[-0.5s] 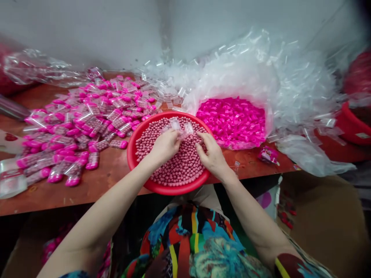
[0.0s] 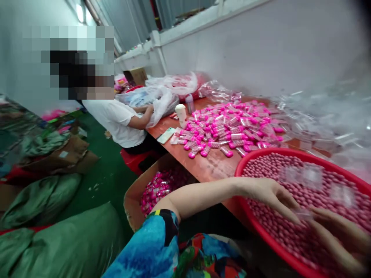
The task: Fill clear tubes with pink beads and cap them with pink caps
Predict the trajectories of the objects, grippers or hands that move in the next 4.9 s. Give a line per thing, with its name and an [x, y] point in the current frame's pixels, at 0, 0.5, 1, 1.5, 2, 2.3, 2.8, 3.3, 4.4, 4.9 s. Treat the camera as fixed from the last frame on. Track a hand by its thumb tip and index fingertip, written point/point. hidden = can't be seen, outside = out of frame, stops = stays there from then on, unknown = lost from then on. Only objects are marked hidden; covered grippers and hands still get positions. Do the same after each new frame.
clear plastic tube: [303, 215] [309, 205] [314, 195] [312, 214] [300, 212] [294, 193] [297, 203] [314, 215] [326, 231] [304, 211]
pink plastic cap: hidden hidden hidden hidden hidden hidden hidden [328, 201] [350, 225] [327, 206]
left hand: [293, 222]/[294, 209] [289, 220]/[283, 213] [322, 196]/[328, 198] [327, 197]/[335, 223] [312, 186]/[322, 219] [323, 188]/[327, 203] [322, 199]/[330, 211] [337, 220]/[335, 215] [346, 236]/[346, 242] [322, 208]/[327, 219]

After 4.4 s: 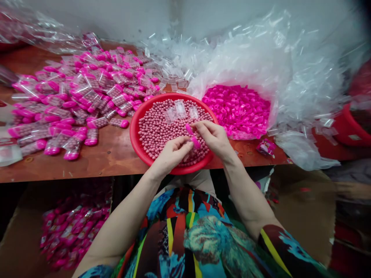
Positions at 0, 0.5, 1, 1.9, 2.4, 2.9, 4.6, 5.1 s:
clear plastic tube: [190, 147] [180, 143] [180, 138] [179, 142] [147, 134] [109, 125] stops
pink plastic cap: [193, 137] [183, 133] [181, 131] [177, 135] hidden hidden hidden hidden
clear plastic tube: [170, 115] [170, 115] [170, 115] [170, 115] [170, 115] [171, 106] [171, 139] [187, 131]
left hand: [194, 144]/[195, 147] [183, 136]/[186, 141] [184, 136]/[181, 133] [177, 136]/[179, 139] [126, 113]/[121, 102] [179, 114]/[179, 116] [175, 143]/[176, 145] [194, 137]/[191, 134]
right hand: [192, 126]/[188, 133] [176, 154]/[183, 129] [179, 145]/[179, 127] [171, 149]/[175, 129] [231, 130]/[230, 123] [214, 123]/[209, 120] [215, 116]/[208, 118] [209, 122]/[212, 119]

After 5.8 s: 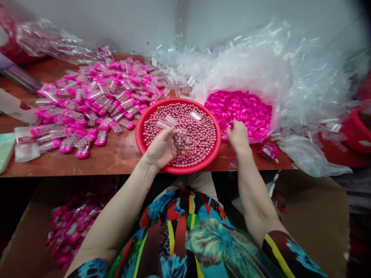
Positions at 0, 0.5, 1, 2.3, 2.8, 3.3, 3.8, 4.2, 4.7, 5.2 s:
clear plastic tube: [180, 139] [185, 139] [184, 141] [179, 142] [181, 143] [182, 145] [143, 146] [111, 148] stops
pink plastic cap: [231, 125] [184, 125] [180, 129] [177, 130] [184, 133] [185, 135] [145, 145] [110, 154] stops
clear plastic tube: hidden hidden hidden hidden hidden hidden [175, 133] [186, 137] [178, 134] [194, 134]
left hand: [178, 131]/[188, 133] [189, 136]/[186, 136] [187, 137]/[185, 134] [181, 136]/[181, 135] [180, 136]/[182, 138] [183, 135]/[185, 141] [128, 122]/[110, 108] [178, 144]/[185, 136] [179, 138]/[178, 139] [199, 140]/[196, 137]
right hand: [228, 128]/[227, 124] [191, 130]/[190, 127] [190, 132]/[186, 128] [184, 137]/[176, 132] [183, 135]/[180, 125] [176, 148]/[178, 126] [179, 140]/[175, 130] [185, 142]/[184, 123] [189, 139]/[186, 127] [232, 136]/[234, 136]

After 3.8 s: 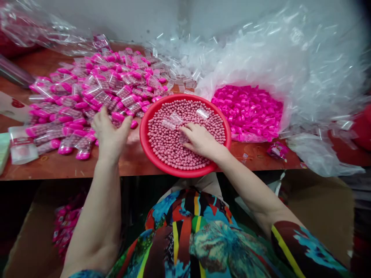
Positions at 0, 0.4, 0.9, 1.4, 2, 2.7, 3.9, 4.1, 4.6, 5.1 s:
clear plastic tube: [148, 147] [112, 149] stops
pink plastic cap: [149, 146] [111, 156] stops
clear plastic tube: [181, 133] [193, 138] [185, 134] [203, 135] [194, 144] [193, 148] [188, 145] [195, 149] [188, 147] [193, 146]
pink plastic cap: hidden hidden hidden [243, 135] [191, 132] [189, 136] [185, 134] [196, 138] stops
left hand: [131, 121]/[110, 106] [185, 145]/[193, 136] [186, 138]/[185, 140] [208, 141]/[205, 137] [193, 137]/[197, 139] [194, 142]/[195, 143] [194, 140]/[194, 141] [202, 144]/[202, 146] [192, 138]/[194, 141] [195, 139]/[196, 140]
right hand: [186, 141]/[181, 129] [193, 143]/[192, 123] [198, 141]/[195, 127] [240, 135]/[242, 135] [204, 132]/[198, 131] [201, 140]/[196, 139] [198, 142]/[189, 141] [199, 130]/[194, 135] [194, 150]/[191, 133] [185, 150]/[189, 130]

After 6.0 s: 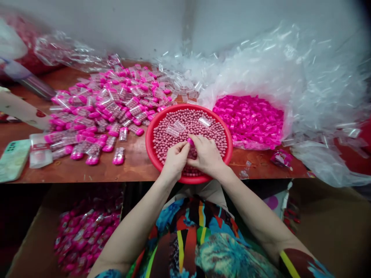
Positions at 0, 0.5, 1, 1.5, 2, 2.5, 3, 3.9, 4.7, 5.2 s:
clear plastic tube: [180, 127] [179, 126] [187, 138] [201, 139] [198, 153] [196, 155] [195, 156] [194, 152] [196, 157] [190, 152]
pink plastic cap: hidden hidden hidden hidden [247, 129] [194, 142] [193, 145] [191, 139] [199, 145] [193, 142]
left hand: [191, 142]/[192, 148] [158, 124]/[153, 119] [187, 146]/[191, 150] [206, 142]/[205, 140] [197, 146]/[202, 145] [197, 156]/[200, 151] [196, 157]/[198, 157] [198, 145]/[200, 145] [203, 153]/[201, 155] [194, 144]/[195, 144]
right hand: [182, 157]/[186, 137] [178, 130]/[177, 123] [234, 135]/[233, 129] [234, 135]/[235, 136] [245, 131]/[244, 129] [205, 147]/[199, 145] [205, 149]/[198, 150] [202, 144]/[197, 142] [196, 130]/[189, 134] [187, 163]/[194, 139]

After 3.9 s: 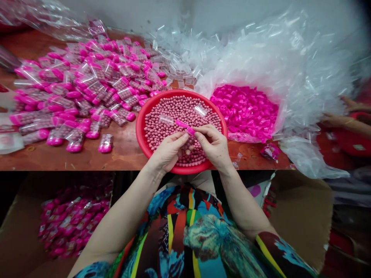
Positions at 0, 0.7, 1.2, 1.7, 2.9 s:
pink plastic cap: [185, 127] [193, 135] [187, 131] [188, 132] hidden
left hand: [193, 135]/[195, 135] [199, 143]/[195, 145] [188, 134]/[190, 133] [193, 136]/[185, 131] [150, 121]/[149, 114]
right hand: [197, 134]/[192, 131] [192, 118]/[184, 122] [180, 153]/[189, 128] [184, 147]/[186, 128] [175, 123]/[168, 122]

